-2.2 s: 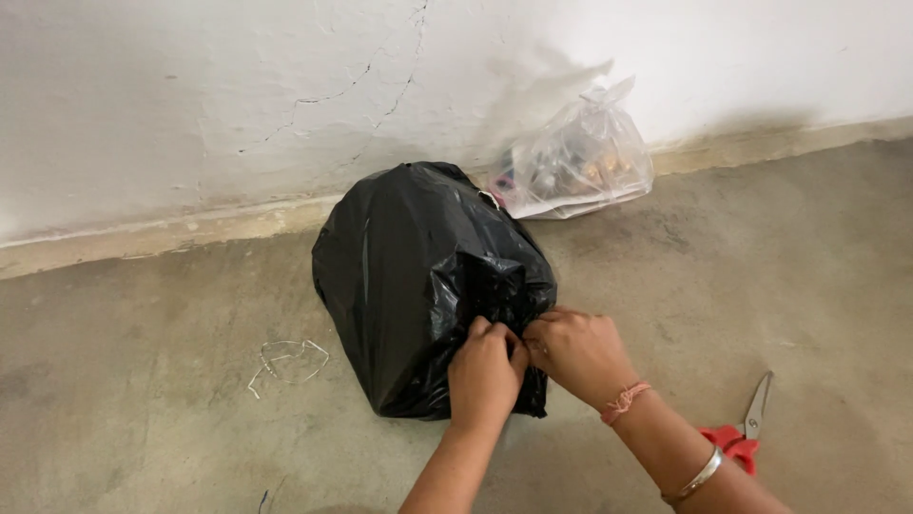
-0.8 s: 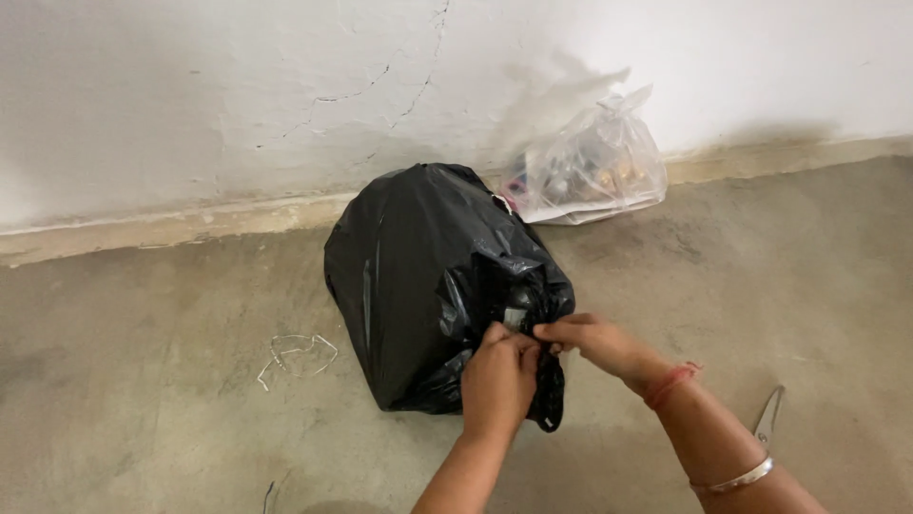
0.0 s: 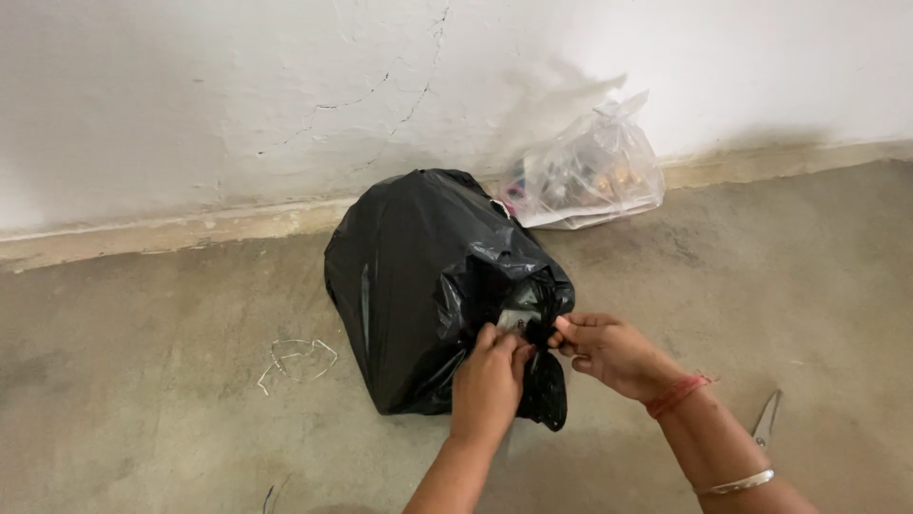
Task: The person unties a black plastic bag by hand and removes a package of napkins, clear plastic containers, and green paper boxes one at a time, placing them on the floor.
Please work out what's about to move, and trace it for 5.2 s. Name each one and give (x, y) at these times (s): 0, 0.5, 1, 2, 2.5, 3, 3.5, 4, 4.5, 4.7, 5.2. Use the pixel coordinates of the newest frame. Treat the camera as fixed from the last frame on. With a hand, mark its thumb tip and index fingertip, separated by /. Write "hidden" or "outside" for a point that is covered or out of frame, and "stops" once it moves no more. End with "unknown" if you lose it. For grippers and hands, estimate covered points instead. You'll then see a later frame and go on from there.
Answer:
black and white napkin package: hidden hidden hidden (509, 366) (516, 357) (525, 350) (606, 289) (562, 252) (559, 270) (517, 269) (558, 272)
left hand: (523, 345)/(521, 345) (513, 360)/(517, 335) (519, 335)/(512, 343) (411, 307)/(427, 299) (471, 349)/(483, 279) (469, 333)/(487, 271) (487, 349)/(487, 250) (457, 279)/(449, 259) (457, 230)/(543, 249) (491, 278)/(500, 267) (465, 272)/(480, 272)
right hand: (563, 319)/(553, 334) (575, 306)/(562, 308) (588, 303)/(571, 305) (522, 372)/(529, 336) (520, 352)/(529, 345) (526, 334)/(549, 306) (651, 264)/(611, 249) (608, 263)/(591, 249) (563, 333)/(586, 268) (593, 359)/(565, 266) (603, 275)/(600, 244)

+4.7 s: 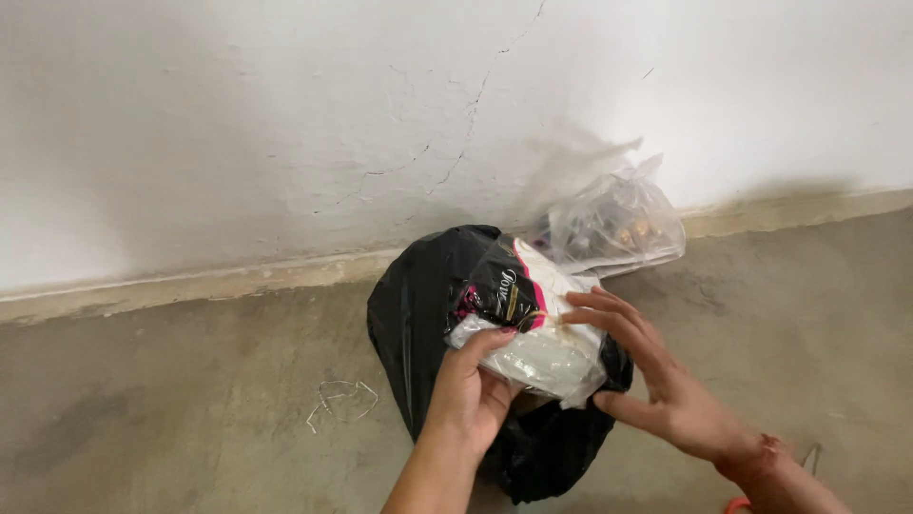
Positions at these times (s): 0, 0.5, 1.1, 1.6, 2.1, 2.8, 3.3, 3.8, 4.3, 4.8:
black and white napkin package: (525, 320) (563, 322) (540, 332) (542, 335) (522, 337) (546, 296) (509, 310) (529, 342) (537, 351) (536, 354)
left hand: (501, 328)/(510, 318) (478, 323)/(493, 322) (514, 359)/(493, 322) (440, 297)/(504, 316) (493, 365)/(484, 333) (576, 367)/(503, 287) (456, 351)/(481, 334) (526, 383)/(515, 350) (524, 411)/(518, 362) (527, 406)/(514, 355)
right hand: (595, 405)/(566, 318) (605, 325)/(604, 295) (586, 344)/(579, 306) (603, 375)/(571, 324) (597, 335)/(582, 319) (636, 309)/(601, 265) (593, 324)/(594, 283) (569, 386)/(578, 319) (574, 400)/(565, 331) (572, 399)/(566, 337)

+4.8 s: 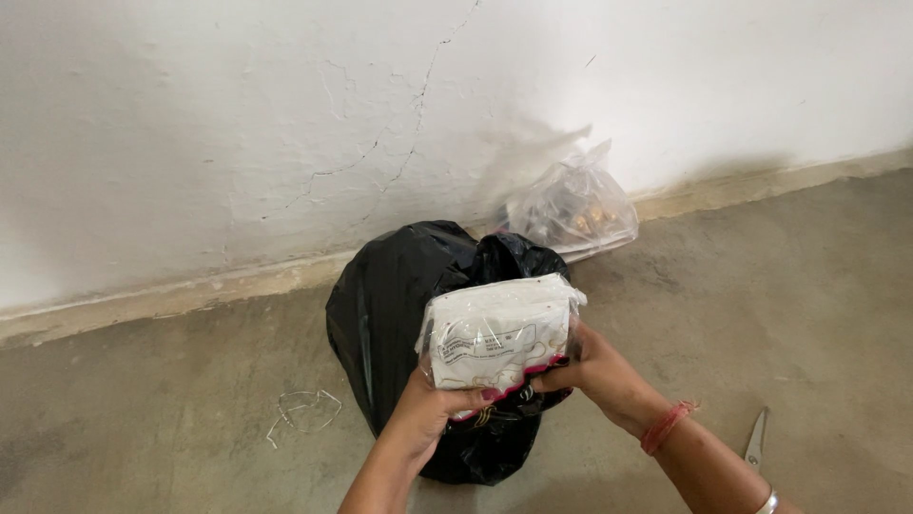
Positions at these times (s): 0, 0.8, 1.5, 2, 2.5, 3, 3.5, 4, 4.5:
black and white napkin package: (499, 343) (490, 334) (493, 319) (539, 307) (513, 288) (507, 291) (598, 247) (640, 308) (640, 310)
left hand: (491, 397)/(478, 346) (483, 365)/(481, 344) (400, 318)/(468, 330) (437, 309)/(495, 314) (442, 311)/(477, 309) (465, 317)/(475, 312) (454, 307)/(442, 291) (487, 350)/(480, 314) (479, 346)/(467, 304)
right hand: (536, 386)/(528, 324) (531, 365)/(531, 315) (522, 341)/(540, 289) (576, 326)/(579, 296) (606, 285)/(552, 286) (582, 291)/(552, 284) (644, 271)/(628, 266) (659, 319)/(664, 329) (657, 328)/(658, 337)

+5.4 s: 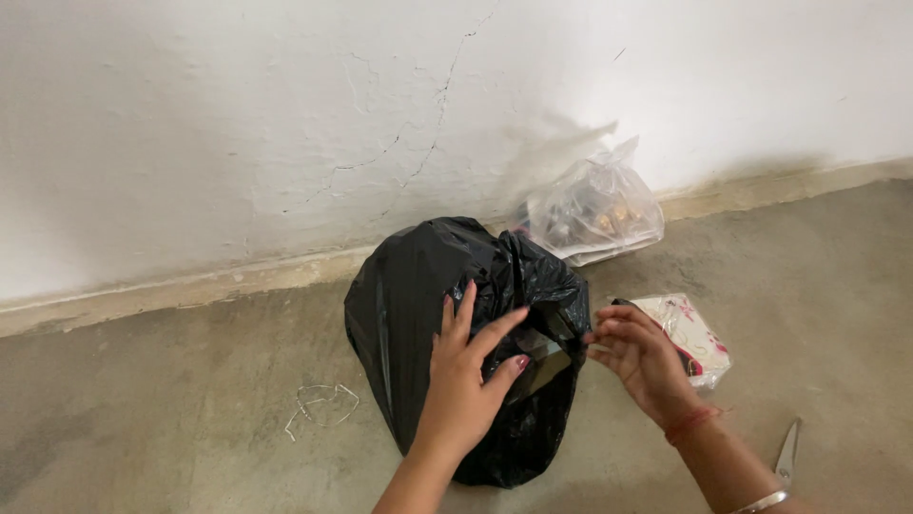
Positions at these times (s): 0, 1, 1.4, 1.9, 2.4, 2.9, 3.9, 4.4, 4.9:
black plastic bag: (465, 346) (473, 332) (468, 333) (469, 335) (460, 335) (450, 336) (442, 344) (451, 339) (451, 337)
left hand: (526, 360)/(515, 302) (431, 369)/(445, 289) (410, 373)/(404, 304) (492, 383)/(450, 293) (486, 379)/(447, 319) (483, 381)/(449, 322) stops
right hand: (619, 324)/(607, 315) (555, 345)/(578, 295) (550, 361)/(553, 329) (553, 360)/(552, 334) (535, 330)/(537, 330) (510, 328)/(534, 337) (545, 327)/(547, 334) (521, 340)/(520, 347) (573, 276)/(568, 281)

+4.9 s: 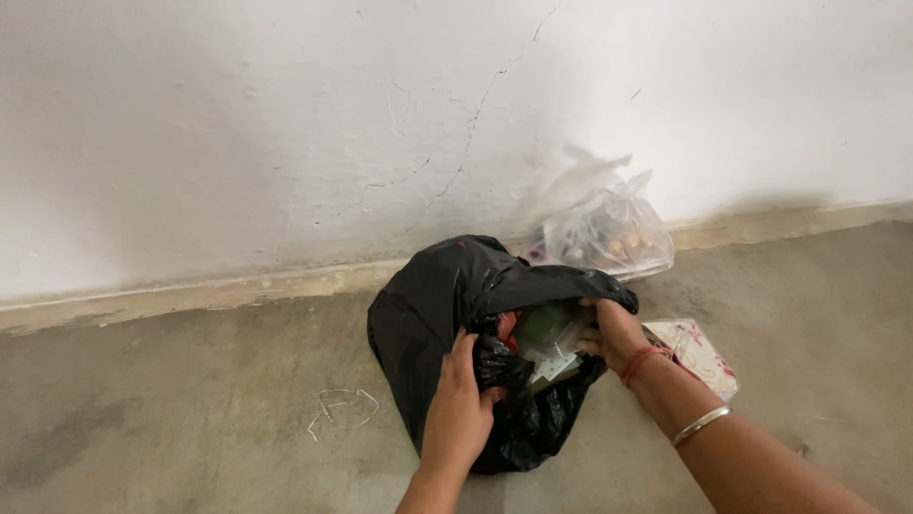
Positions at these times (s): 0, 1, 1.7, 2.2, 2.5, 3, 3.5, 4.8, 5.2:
black plastic bag: (485, 348) (488, 333) (485, 333) (481, 336) (477, 335) (481, 330) (480, 336) (490, 345) (485, 346)
stack of clear plastic clamshell containers: (568, 337) (598, 337) (602, 333) (602, 330) (606, 325) (618, 318) (597, 335) (657, 368) (630, 365)
left hand: (498, 390)/(471, 332) (571, 385)/(593, 354) (543, 367)/(545, 341) (522, 358)/(517, 331) (524, 352)/(518, 326) (552, 325)/(539, 297) (594, 326)/(588, 307) (617, 345)/(599, 322) (592, 354)/(579, 337)
right hand: (587, 299)/(582, 304) (619, 297)/(618, 311) (641, 288)/(630, 301) (662, 292)/(647, 287) (663, 304)/(640, 297) (673, 280)/(642, 284) (623, 312)/(620, 304) (666, 339)/(624, 301) (628, 329)/(612, 297)

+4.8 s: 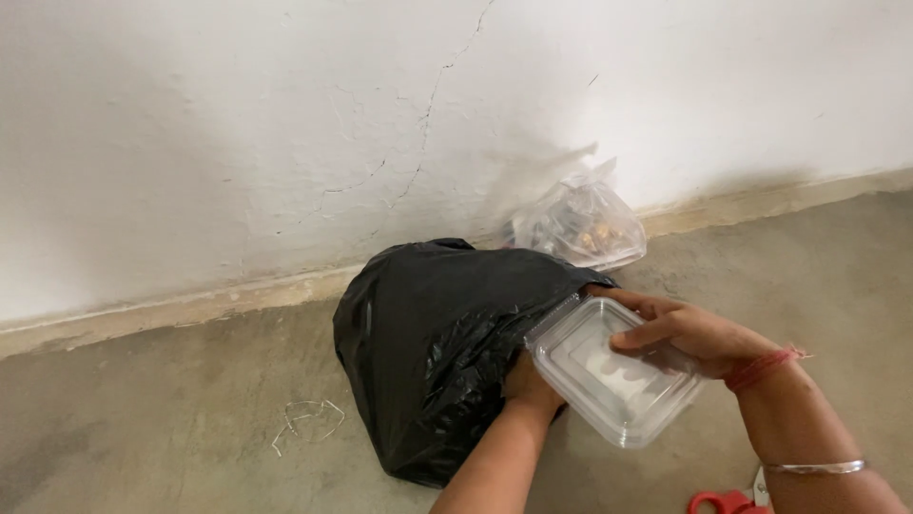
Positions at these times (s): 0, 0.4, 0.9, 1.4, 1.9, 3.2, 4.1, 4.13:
stack of clear plastic clamshell containers: (613, 367) (592, 365) (673, 350) (698, 307) (499, 292) (464, 328) (453, 336) (455, 336)
left hand: (579, 344)/(563, 321) (559, 353)/(549, 336) (560, 367)/(544, 342) (571, 315)/(570, 293) (428, 345)/(381, 279) (399, 354)/(369, 313) (415, 352)/(379, 307) (416, 352)/(380, 306)
right hand: (620, 337)/(581, 300) (586, 328)/(574, 295) (708, 336)/(678, 289) (754, 308)/(750, 269) (594, 311)/(573, 257) (453, 401)/(437, 341) (494, 347)/(487, 311) (493, 348)/(488, 314)

